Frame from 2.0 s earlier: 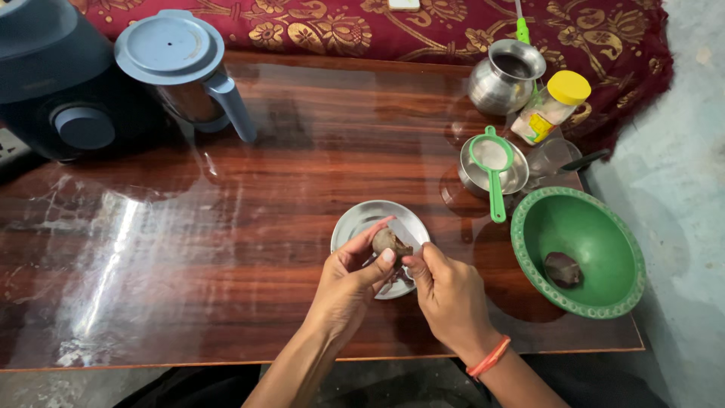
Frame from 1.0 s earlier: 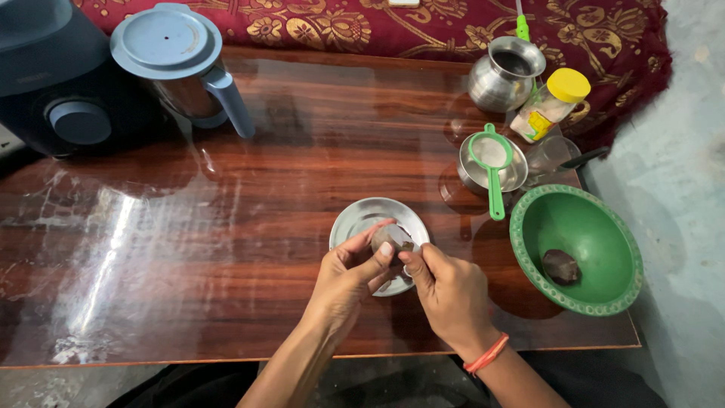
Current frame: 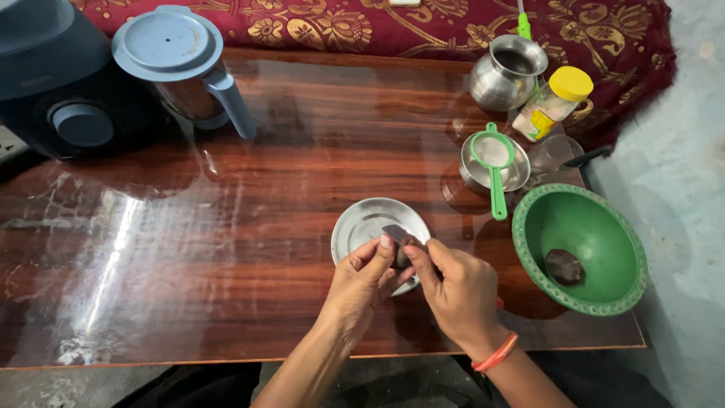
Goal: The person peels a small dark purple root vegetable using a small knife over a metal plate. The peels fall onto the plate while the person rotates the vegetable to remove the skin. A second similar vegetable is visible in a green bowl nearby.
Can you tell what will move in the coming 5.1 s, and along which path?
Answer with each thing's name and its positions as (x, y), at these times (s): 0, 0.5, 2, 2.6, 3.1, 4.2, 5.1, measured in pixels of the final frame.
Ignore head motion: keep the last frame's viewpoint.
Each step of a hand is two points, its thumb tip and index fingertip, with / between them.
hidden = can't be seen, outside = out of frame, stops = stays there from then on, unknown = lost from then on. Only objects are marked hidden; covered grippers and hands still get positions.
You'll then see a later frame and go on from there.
dark purple beetroot: (395, 250) (395, 253) (395, 247) (392, 248) (395, 248) (395, 251) (385, 236)
small knife with red handle: (407, 239) (406, 240) (412, 237) (411, 237) (411, 239) (410, 238) (395, 267)
left hand: (385, 238)/(406, 245) (386, 236)/(405, 249) (381, 234)/(398, 243) (383, 232)/(401, 245) (383, 233)/(395, 246) (385, 230)/(396, 247) (364, 215)/(388, 233)
right hand: (406, 250)/(430, 270) (406, 251)/(419, 274) (404, 258)/(428, 265) (404, 257)/(425, 268) (403, 257)/(424, 266) (403, 256)/(423, 257) (397, 275)/(424, 284)

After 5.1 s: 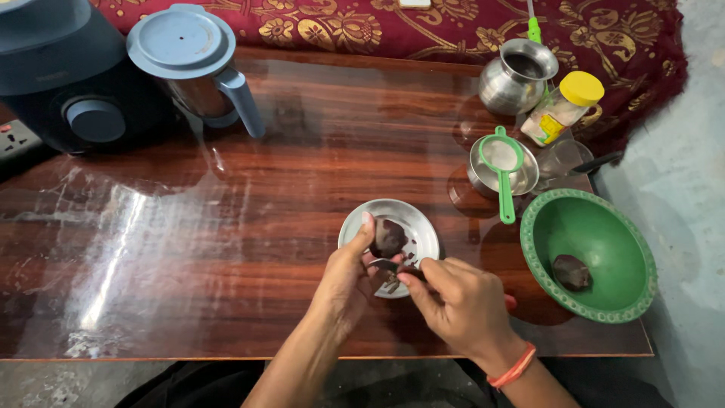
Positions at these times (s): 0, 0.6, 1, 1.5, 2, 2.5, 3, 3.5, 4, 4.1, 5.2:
dark purple beetroot: (389, 238) (386, 239) (399, 246) (406, 249) (405, 248) (402, 249) (402, 245) (402, 242) (408, 241) (410, 241) (404, 243)
small knife with red handle: (399, 269) (421, 237) (421, 236) (420, 235) (418, 236) (419, 241) (415, 235) (409, 243) (425, 231) (424, 231) (416, 244)
left hand: (368, 216)/(392, 235) (364, 222)/(388, 231) (382, 233)/(396, 234) (390, 236)/(402, 233) (388, 237)/(400, 232) (386, 231)/(402, 239) (386, 230)/(399, 238) (381, 232)/(394, 241) (388, 232)/(406, 221) stops
right hand: (401, 276)/(428, 287) (425, 252)/(437, 247) (403, 268)/(437, 267) (403, 264)/(431, 260) (402, 260)/(427, 259) (404, 256)/(424, 263) (402, 256)/(424, 259) (400, 257)/(422, 263) (399, 262)/(429, 257) (399, 262)/(428, 257) (401, 258)/(418, 261)

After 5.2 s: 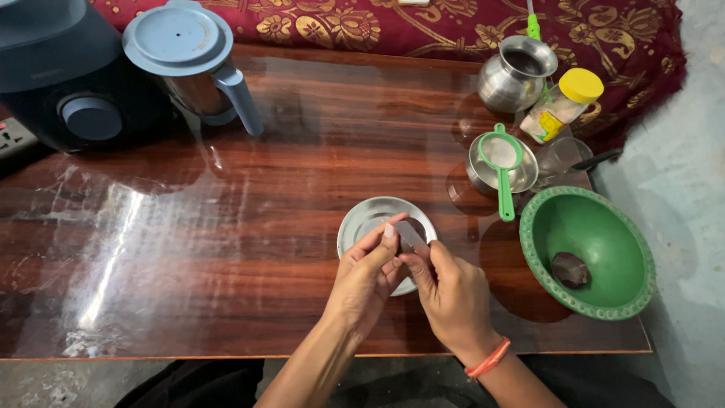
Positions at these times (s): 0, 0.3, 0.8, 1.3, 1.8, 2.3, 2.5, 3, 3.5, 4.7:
dark purple beetroot: (404, 241) (405, 237) (403, 239) (400, 239) (394, 238) (387, 227) (373, 227) (390, 234) (401, 243) (400, 239)
small knife with red handle: (417, 241) (426, 232) (419, 235) (413, 235) (405, 234) (395, 261) (397, 260) (422, 227) (413, 236) (416, 238)
left hand: (391, 226)/(408, 213) (385, 222)/(407, 214) (387, 226)/(405, 217) (381, 231)/(397, 221) (389, 234)/(391, 214) (361, 220)/(385, 218) (347, 221)/(370, 214) (375, 232)/(385, 211) (397, 243)/(406, 218) (385, 229)/(403, 227)
right hand: (401, 256)/(418, 259) (410, 253)/(429, 256) (410, 251)/(428, 258) (409, 250)/(426, 258) (416, 242)/(420, 263) (397, 271)/(420, 276) (406, 271)/(423, 275) (430, 243)/(440, 252) (415, 247)/(434, 263) (411, 252)/(430, 254)

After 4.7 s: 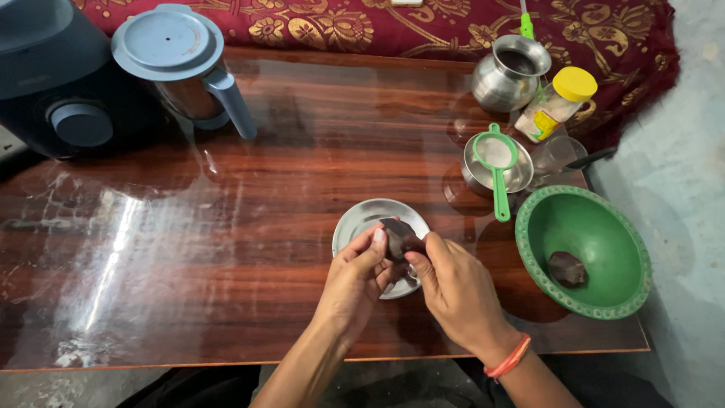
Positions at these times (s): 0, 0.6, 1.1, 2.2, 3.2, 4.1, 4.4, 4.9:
dark purple beetroot: (395, 240) (396, 243) (396, 238) (401, 246) (399, 255) (392, 250) (397, 250) (387, 231)
left hand: (380, 231)/(399, 229) (379, 234)/(396, 224) (377, 235)/(394, 222) (397, 247)/(399, 224) (393, 242)/(408, 235) (397, 248)/(393, 224) (396, 245)/(397, 224) (384, 238)/(380, 211)
right hand: (406, 254)/(425, 255) (406, 254)/(419, 256) (404, 253)/(425, 265) (414, 249)/(435, 257) (413, 254)/(427, 267) (414, 244)/(427, 273) (418, 243)/(435, 267) (411, 260)/(421, 280)

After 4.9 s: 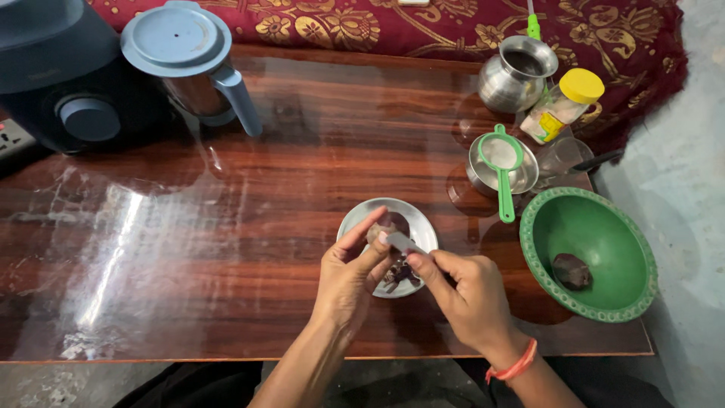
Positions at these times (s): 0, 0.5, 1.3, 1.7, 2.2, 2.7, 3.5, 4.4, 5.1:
dark purple beetroot: (390, 230) (382, 234) (401, 246) (400, 248) (397, 243) stops
small knife with red handle: (410, 247) (419, 246) (421, 240) stops
left hand: (387, 237)/(383, 210) (372, 230)/(378, 208) (405, 265)/(396, 224) (407, 268)/(402, 223) (406, 266)/(398, 216) (409, 270)/(400, 218) (405, 263)/(393, 216) (409, 264)/(399, 215) (412, 263)/(401, 217)
right hand: (414, 260)/(423, 279) (418, 267)/(432, 266) (414, 265)/(432, 267) (414, 264)/(429, 270) (412, 260)/(422, 256) (413, 261)/(422, 252) (409, 259)/(425, 263) (412, 258)/(422, 257) (411, 260)/(420, 262)

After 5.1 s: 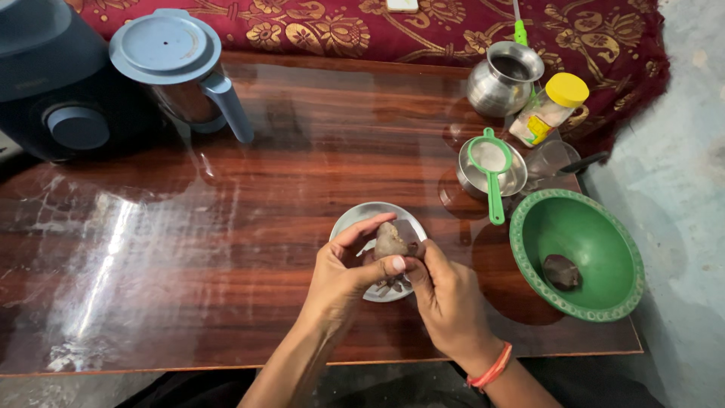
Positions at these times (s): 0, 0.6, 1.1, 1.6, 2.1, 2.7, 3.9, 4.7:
dark purple beetroot: (391, 243) (385, 246) (387, 256) stops
left hand: (404, 265)/(393, 219) (388, 256)/(383, 225) (377, 256)/(382, 233) (381, 261)/(384, 232) (381, 256)/(384, 233) (379, 255)/(385, 238) (380, 249)/(391, 238) (376, 244)/(396, 251)
right hand: (402, 262)/(412, 263) (398, 259)/(414, 271) (402, 267)/(423, 276) (404, 267)/(422, 270) (405, 266)/(420, 278) (405, 266)/(410, 269) (409, 258)/(429, 282) (401, 266)/(416, 275)

